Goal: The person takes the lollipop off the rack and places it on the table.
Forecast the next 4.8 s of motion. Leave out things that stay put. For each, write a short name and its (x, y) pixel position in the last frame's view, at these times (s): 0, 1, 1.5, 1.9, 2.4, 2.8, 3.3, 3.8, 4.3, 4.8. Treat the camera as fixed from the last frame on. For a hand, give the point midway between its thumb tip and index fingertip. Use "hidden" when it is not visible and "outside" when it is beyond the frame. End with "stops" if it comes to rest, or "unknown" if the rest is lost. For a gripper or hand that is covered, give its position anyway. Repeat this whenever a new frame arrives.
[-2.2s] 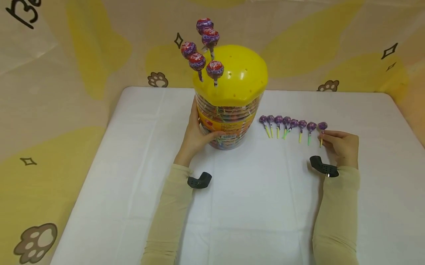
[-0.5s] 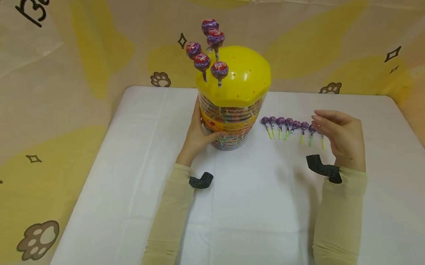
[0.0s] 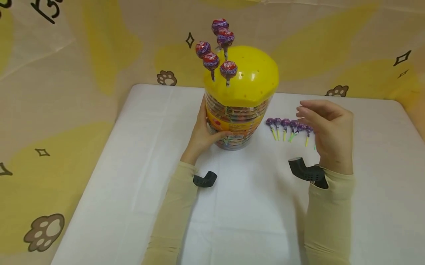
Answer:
purple lollipop with yellow stick: (228, 73) (228, 73) (228, 73) (228, 71) (231, 68) (237, 64) (252, 72) (271, 87) (302, 101) (316, 106)
right hand: (302, 105) (242, 79) (228, 72) (225, 70) (227, 68) (234, 63) (249, 70) (269, 83) (300, 97) (317, 102)

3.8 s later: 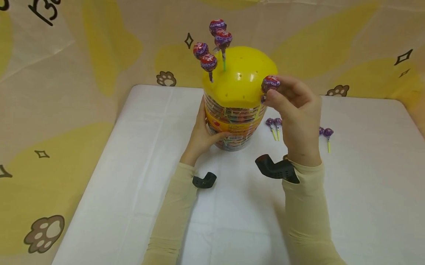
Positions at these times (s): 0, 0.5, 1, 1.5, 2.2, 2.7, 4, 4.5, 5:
purple lollipop with yellow stick: (270, 88) (300, 101) (315, 106) (338, 112) (338, 126) (339, 134) (337, 136) stops
right hand: (268, 84) (300, 98) (316, 103) (339, 108) (338, 122) (339, 130) (336, 135) (340, 135) (337, 121)

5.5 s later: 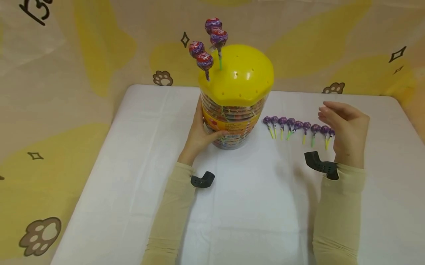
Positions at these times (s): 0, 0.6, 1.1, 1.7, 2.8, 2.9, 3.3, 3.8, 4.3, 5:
purple lollipop with green stick: (219, 41) (219, 41) (219, 41) (219, 41) (226, 33) (228, 31) (236, 31) (253, 50) (275, 69) (278, 109)
right hand: (322, 103) (291, 82) (253, 68) (222, 54) (220, 44) (221, 43) (230, 45) (247, 63) (268, 78) (275, 116)

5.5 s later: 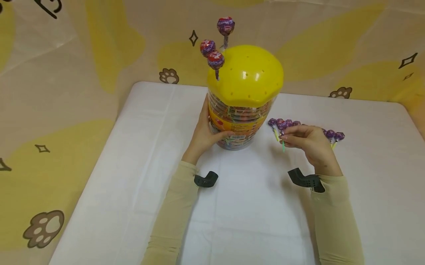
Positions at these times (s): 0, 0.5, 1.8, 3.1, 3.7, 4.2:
purple lollipop with green stick: (282, 129) (280, 138) (283, 145) stops
right hand: (280, 135) (280, 144) (285, 150) (287, 128) (282, 79) (250, 49)

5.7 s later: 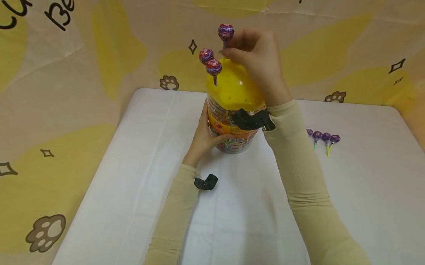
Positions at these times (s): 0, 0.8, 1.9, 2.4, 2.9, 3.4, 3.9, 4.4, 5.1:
purple lollipop with yellow stick: (226, 35) (243, 29) (287, 99) (293, 120) (293, 136) (292, 145) (290, 147) stops
right hand: (223, 47) (237, 45) (281, 108) (290, 129) (292, 144) (293, 151) (291, 153) (289, 153) (298, 143)

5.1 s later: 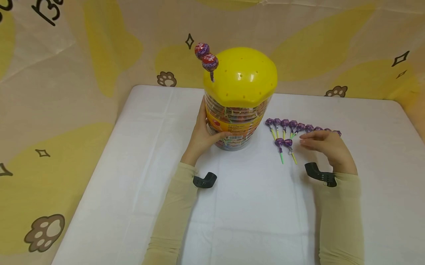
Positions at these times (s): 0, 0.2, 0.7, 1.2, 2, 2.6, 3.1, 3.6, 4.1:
purple and red lollipop: (210, 66) (210, 66) (210, 66) (210, 66) (210, 66) (211, 63) (220, 56) (245, 58) (270, 74)
right hand: (298, 140) (303, 130) (294, 103) (269, 82) (213, 65) (208, 62) (216, 54) (242, 55) (269, 69)

